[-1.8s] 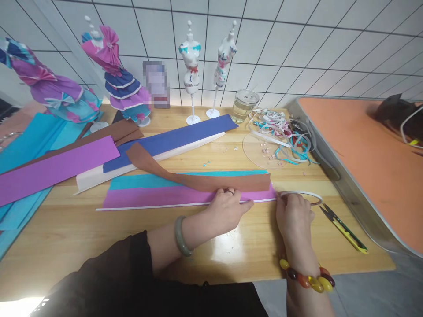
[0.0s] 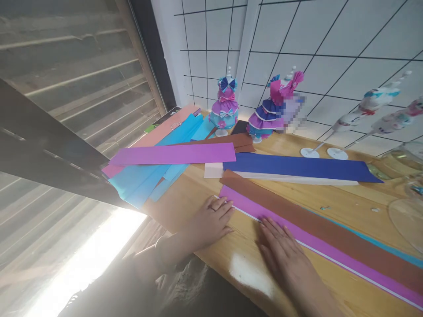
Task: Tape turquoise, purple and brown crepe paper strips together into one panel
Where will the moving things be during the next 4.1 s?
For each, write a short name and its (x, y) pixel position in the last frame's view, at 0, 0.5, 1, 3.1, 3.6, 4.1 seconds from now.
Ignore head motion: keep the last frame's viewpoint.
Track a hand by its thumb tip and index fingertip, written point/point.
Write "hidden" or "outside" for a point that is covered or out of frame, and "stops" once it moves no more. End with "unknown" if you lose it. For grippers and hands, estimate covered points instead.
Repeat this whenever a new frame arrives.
brown crepe paper strip: (307, 221) (307, 221) (280, 207) (301, 270) (310, 272) (271, 251)
white tape backing strip: (301, 244) (301, 244) (301, 244) (301, 244) (301, 244) (281, 234)
left hand: (233, 231)/(235, 211) (218, 220)/(220, 199) (217, 217)/(219, 200) (237, 228)/(232, 229) (222, 219)/(224, 218) (207, 197)/(206, 199)
right hand: (263, 246)/(259, 223) (242, 235)/(237, 217) (282, 214)/(287, 203) outside unknown

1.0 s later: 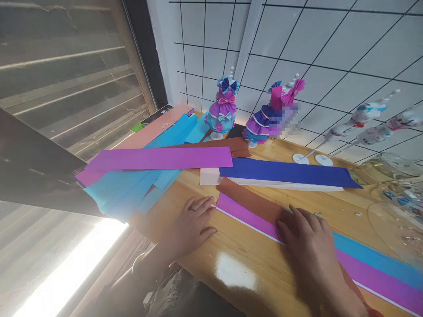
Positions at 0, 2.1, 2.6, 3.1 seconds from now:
brown crepe paper strip: (276, 214) (301, 281) (316, 288) (276, 267)
left hand: (216, 230)/(218, 211) (239, 242)/(234, 244) (222, 233)/(224, 232) (205, 208)/(204, 210)
right hand: (283, 224)/(286, 211) outside unknown

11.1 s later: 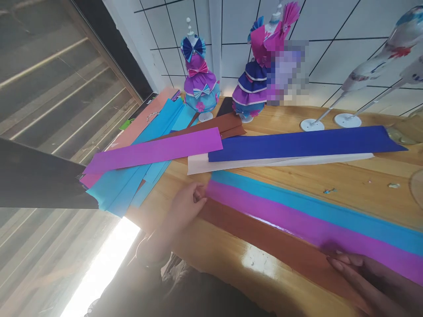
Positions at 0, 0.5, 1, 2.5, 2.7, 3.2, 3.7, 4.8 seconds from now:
brown crepe paper strip: (291, 250) (291, 251) (292, 250) (296, 246) (296, 246) (299, 247) (314, 253) (309, 251)
left hand: (205, 198)/(204, 187) (205, 198)/(205, 187) (206, 197)/(205, 188) (208, 196)/(208, 188) (208, 196)/(208, 187) (207, 196)/(205, 185) (215, 197)/(213, 182) (237, 239)/(236, 207)

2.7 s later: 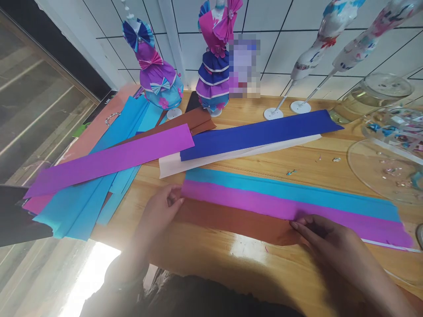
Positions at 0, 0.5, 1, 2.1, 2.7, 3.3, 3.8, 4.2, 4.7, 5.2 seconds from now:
brown crepe paper strip: (268, 230) (270, 230) (282, 233) (279, 231) (247, 221) (306, 241) (305, 239) (307, 239) (306, 237) (274, 230)
white tape backing strip: (383, 245) (383, 245) (383, 245) (383, 245) (383, 245) (398, 250) (337, 235) (377, 247) outside outside
left hand: (182, 198)/(183, 189) (182, 198)/(180, 186) (188, 198)/(187, 183) (216, 235)/(213, 203) (301, 279)/(294, 235) (301, 271)/(299, 238) (301, 265)/(298, 238) (293, 240)/(300, 236) (298, 235)/(301, 234) (296, 233)/(299, 234)
right hand: (293, 226)/(295, 229) (291, 223)/(299, 228) (292, 221)/(298, 225) (292, 222)/(295, 222) (296, 222)/(294, 220) (321, 229)/(312, 235) (351, 240)/(344, 247) (391, 252)/(376, 258) outside outside

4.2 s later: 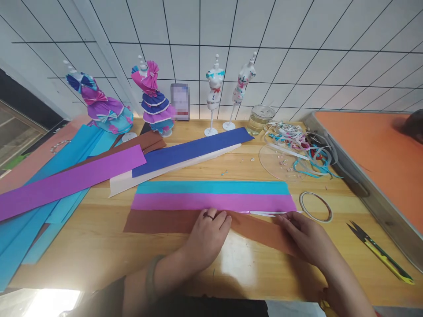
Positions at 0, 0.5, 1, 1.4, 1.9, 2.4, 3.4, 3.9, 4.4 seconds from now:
brown crepe paper strip: (235, 224) (236, 223) (211, 222) (211, 223) (211, 223) (211, 223) (222, 224) stops
white tape backing strip: (266, 214) (288, 220) (325, 222) (342, 228) (330, 223) stops
left hand: (222, 226)/(228, 222) (227, 222)/(230, 221) (226, 221)/(229, 221) (226, 222)/(231, 219) (226, 222)/(229, 220) (225, 223)/(227, 221) (227, 225)/(231, 218) (227, 224)/(230, 219) (244, 244)/(236, 223)
right hand: (279, 217)/(279, 226) (308, 225)/(307, 233) (352, 233)/(354, 241) (382, 247)/(389, 250) (315, 232)/(313, 229) (303, 226)/(304, 230) (330, 233)/(331, 229) unknown

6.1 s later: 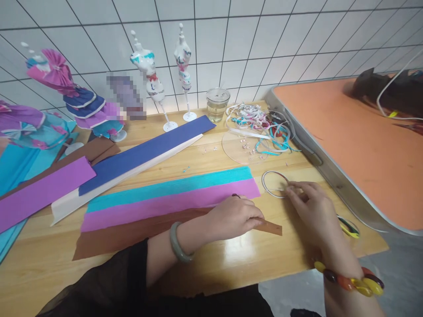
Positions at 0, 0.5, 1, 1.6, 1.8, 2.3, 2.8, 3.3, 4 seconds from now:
brown crepe paper strip: (182, 219) (178, 219) (183, 224) (180, 224) (180, 225) (177, 225) stops
white tape backing strip: (286, 188) (307, 196) stops
left hand: (263, 220)/(262, 228) (259, 220)/(258, 214) (160, 217)/(161, 196) (152, 218)/(148, 195) unknown
right hand: (288, 191)/(288, 186) (270, 218)/(267, 215) (266, 210)/(264, 208) (259, 202)/(260, 202) (260, 201)/(261, 201) (257, 198)/(260, 199) (257, 197)/(260, 200) (257, 197)/(260, 200) (266, 202)/(271, 197)

